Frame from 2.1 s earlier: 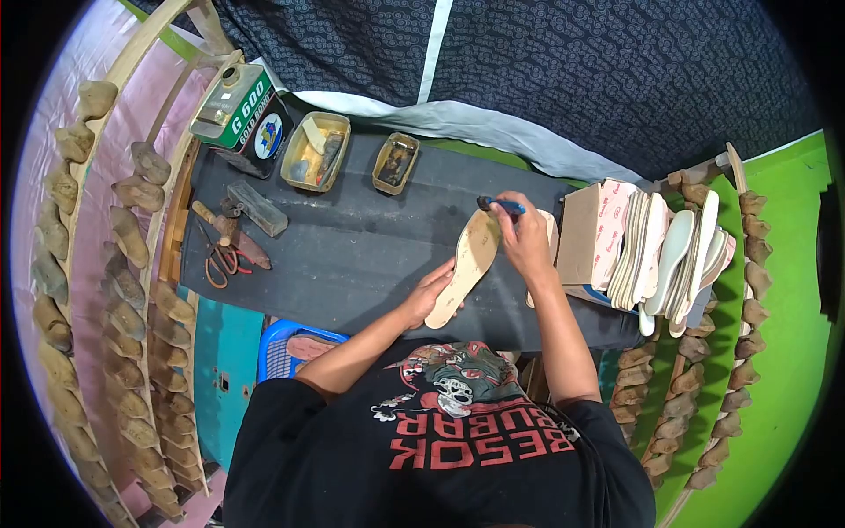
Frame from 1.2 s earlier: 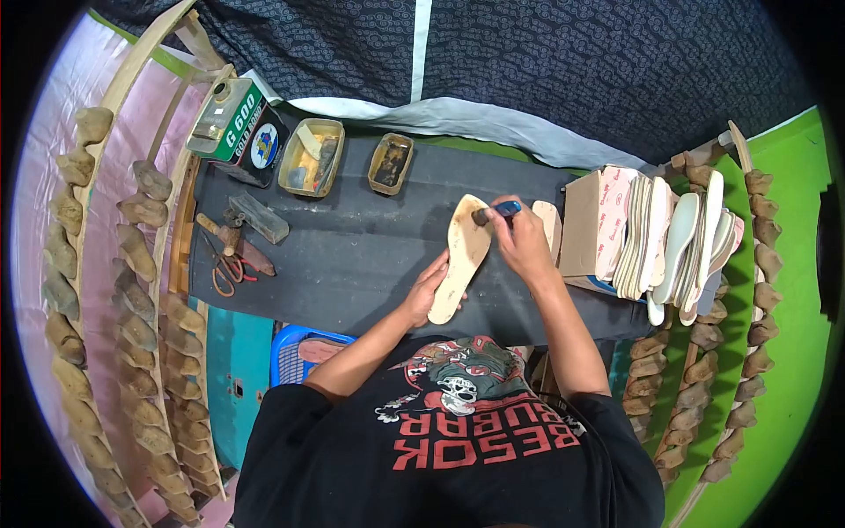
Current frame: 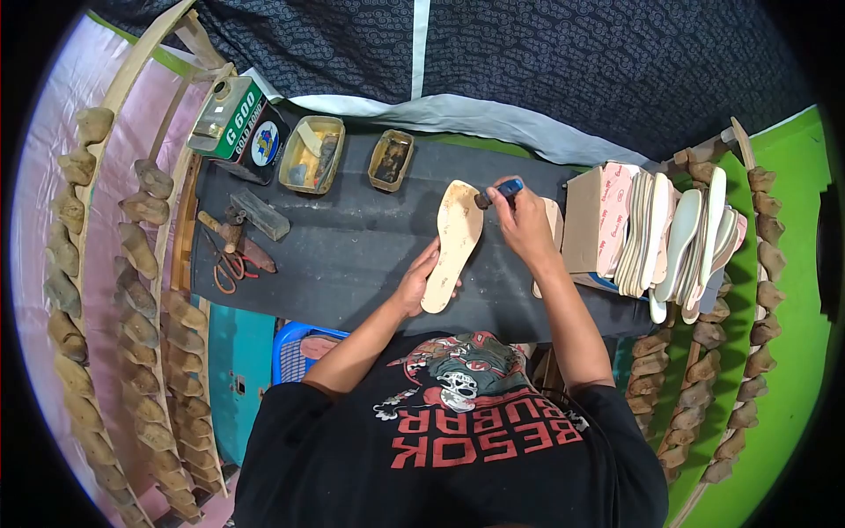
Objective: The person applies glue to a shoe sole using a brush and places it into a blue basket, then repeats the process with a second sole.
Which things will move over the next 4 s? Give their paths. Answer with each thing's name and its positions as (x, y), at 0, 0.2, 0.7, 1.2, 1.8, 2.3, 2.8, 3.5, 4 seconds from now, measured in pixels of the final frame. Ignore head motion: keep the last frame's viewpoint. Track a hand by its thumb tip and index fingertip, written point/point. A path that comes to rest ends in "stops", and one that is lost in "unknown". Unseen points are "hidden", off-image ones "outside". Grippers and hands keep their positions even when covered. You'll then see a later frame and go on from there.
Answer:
blue-handled glue brush: (499, 193) (477, 217) (477, 213) (467, 230) (477, 220) (478, 217) (496, 217) (512, 193) (513, 210)
left hand: (437, 251)/(448, 234) (435, 251)/(446, 235) (443, 256)/(451, 239) (439, 255)/(447, 236) (443, 261)/(451, 240) (447, 261)/(455, 238) (444, 258)/(452, 234) (451, 264)/(460, 242) (451, 264)/(459, 242)
right hand: (493, 193)/(500, 196) (470, 219)/(477, 218) (470, 217)/(475, 210) (464, 237)/(466, 223) (471, 223)/(477, 216) (472, 217)/(478, 212) (489, 215)/(497, 214) (505, 190)/(512, 192) (506, 206)/(512, 205)

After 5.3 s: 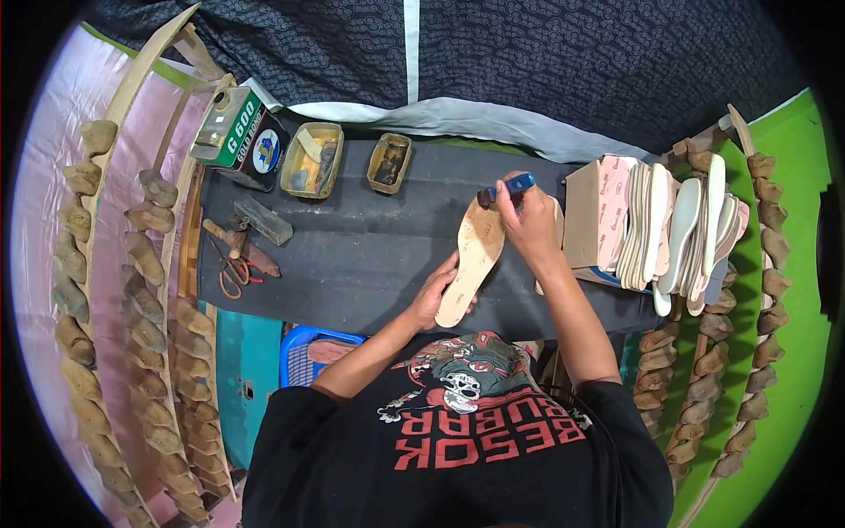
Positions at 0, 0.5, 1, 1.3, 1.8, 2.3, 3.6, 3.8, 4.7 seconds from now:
beige shoe sole: (474, 261) (477, 261) (471, 259) (473, 260) (472, 260) (466, 255) (469, 258) (467, 255) (430, 250)
blue-handled glue brush: (507, 189) (508, 184) (514, 189) (501, 193) (504, 189) (515, 198) (508, 202) (505, 207) (452, 181)
left hand: (456, 270)/(468, 249) (458, 270)/(470, 250) (454, 267)/(465, 245) (456, 267)/(467, 245) (455, 266)/(466, 245) (451, 263)/(460, 240) (452, 267)/(465, 247) (450, 264)/(463, 245) (418, 259)/(427, 239)
right hand: (501, 186)/(509, 187) (502, 184)/(511, 183) (506, 189)/(515, 185) (496, 191)/(504, 187) (498, 189)/(506, 184) (508, 198)/(516, 197) (503, 199)/(510, 198) (498, 204)/(505, 202) (447, 180)/(452, 180)

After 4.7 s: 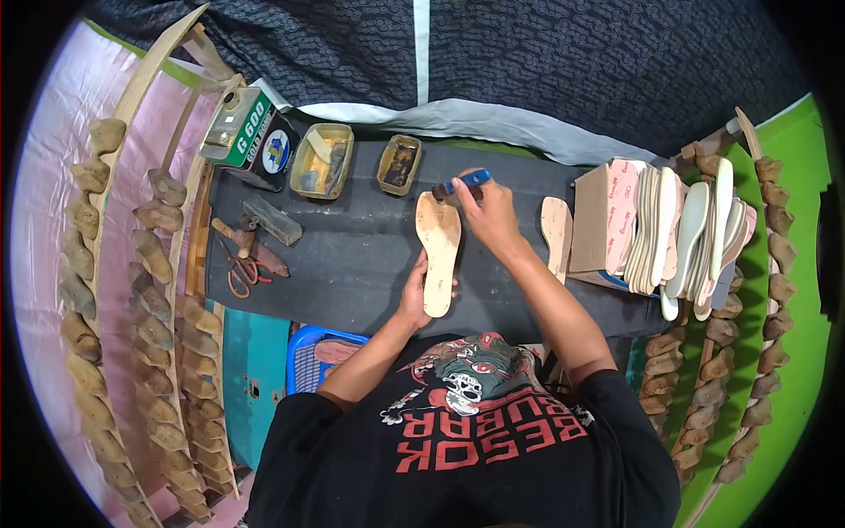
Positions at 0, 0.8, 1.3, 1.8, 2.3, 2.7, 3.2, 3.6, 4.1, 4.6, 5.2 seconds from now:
beige shoe sole: (440, 252) (397, 257) (417, 253) (449, 254) (468, 266) (469, 268) (469, 264) (473, 262) stops
blue-handled glue brush: (462, 183) (401, 159) (435, 176) (465, 243) (491, 243) (497, 246) (496, 251) (511, 235) stops
left hand: (427, 261)/(437, 241) (383, 269)/(395, 252) (402, 263)/(414, 244) (434, 260)/(445, 238) (454, 272)/(456, 248) (456, 276)/(457, 251) (454, 272)/(458, 245) (456, 271)/(463, 244) stops
right hand: (458, 182)/(462, 183) (395, 159)/(407, 158) (430, 175)/(434, 175) (460, 248)/(464, 237) (486, 242)/(491, 236) (491, 245)/(495, 240) (492, 249)/(497, 244) (504, 233)/(509, 230) stops

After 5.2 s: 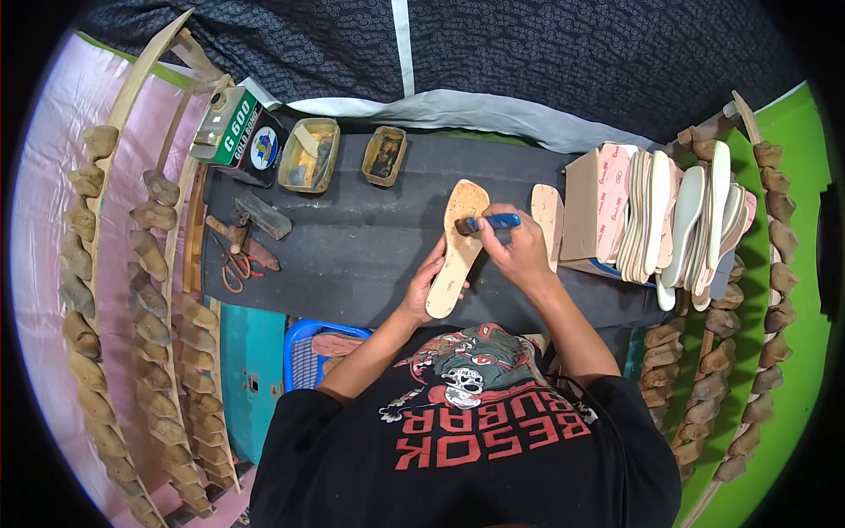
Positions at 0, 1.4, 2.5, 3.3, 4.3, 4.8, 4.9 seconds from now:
blue-handled glue brush: (487, 222) (506, 218) (481, 237) (507, 216) (507, 224) (515, 205) (514, 204)
right hand: (482, 222)/(490, 218) (502, 216)/(506, 214) (475, 238)/(483, 230) (500, 215)/(508, 209) (501, 222)/(510, 217) (509, 202)/(517, 197) (508, 201)/(516, 198)

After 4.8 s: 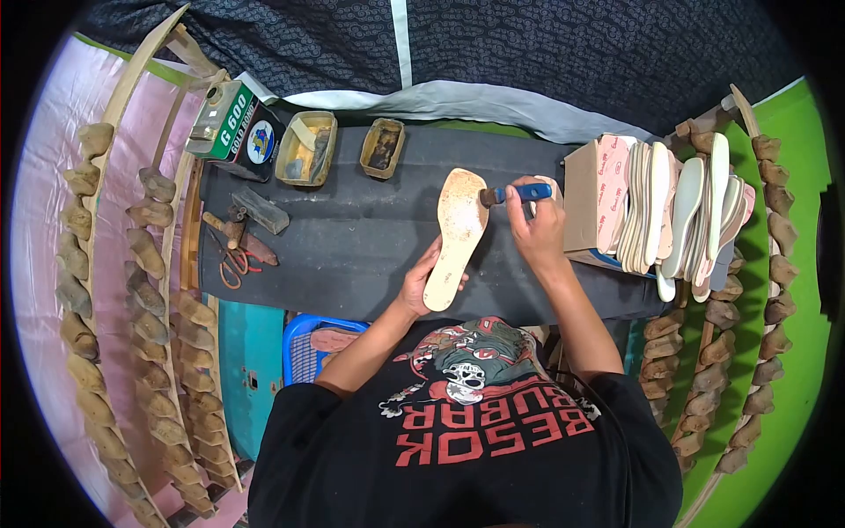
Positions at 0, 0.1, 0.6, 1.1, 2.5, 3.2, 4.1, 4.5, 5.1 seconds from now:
beige shoe sole: (458, 240) (459, 240) (455, 238) (455, 236) (365, 250) (410, 242) (461, 240) (463, 237) (469, 235)
blue-handled glue brush: (516, 194) (515, 194) (510, 201) (508, 213) (383, 144) (434, 203) (502, 217) (499, 225) (500, 225)
left hand: (434, 252)/(449, 230) (434, 252)/(450, 230) (429, 244)/(449, 229) (430, 251)/(449, 227) (347, 265)/(360, 244) (391, 252)/(407, 231) (444, 254)/(455, 231) (441, 254)/(459, 233) (447, 253)/(465, 232)
right hand: (510, 191)/(518, 186) (510, 191)/(517, 187) (505, 199)/(513, 196) (501, 212)/(507, 207) (379, 142)/(387, 143) (431, 197)/(432, 200) (501, 214)/(501, 207) (497, 224)/(497, 218) (499, 223)/(498, 217)

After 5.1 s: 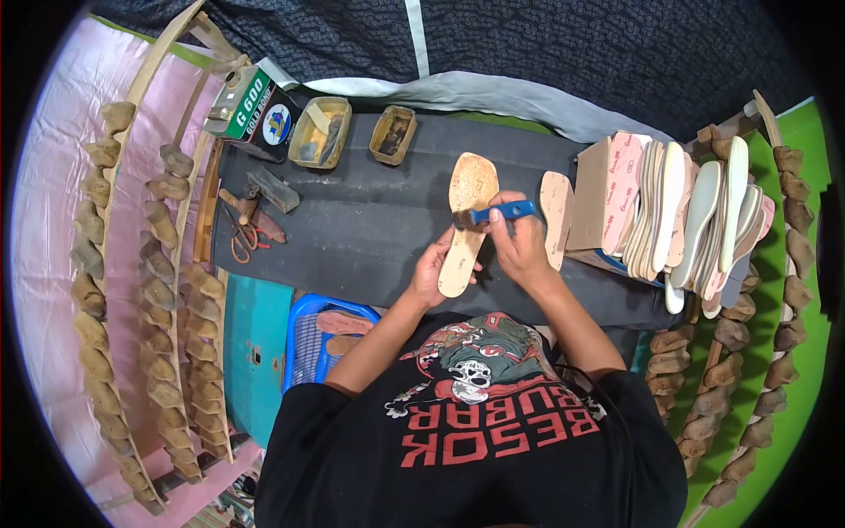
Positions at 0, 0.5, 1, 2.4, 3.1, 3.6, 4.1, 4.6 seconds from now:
beige shoe sole: (469, 224) (455, 223) (443, 217) (445, 219) (449, 218) (444, 217) (434, 214) (433, 215)
blue-handled glue brush: (495, 214) (478, 227) (489, 226) (461, 243) (459, 240) (451, 248) (466, 234) (476, 224)
left hand: (445, 241)/(466, 221) (435, 243)/(456, 220) (422, 239)/(440, 213) (422, 239)/(442, 215) (424, 240)/(446, 220) (422, 233)/(442, 212) stops
right hand: (493, 211)/(494, 206) (478, 226)/(479, 218) (488, 225)/(489, 218) (459, 243)/(462, 232) (454, 241)/(457, 231) (449, 247)/(453, 238) (465, 232)/(467, 224) (471, 223)/(477, 215)

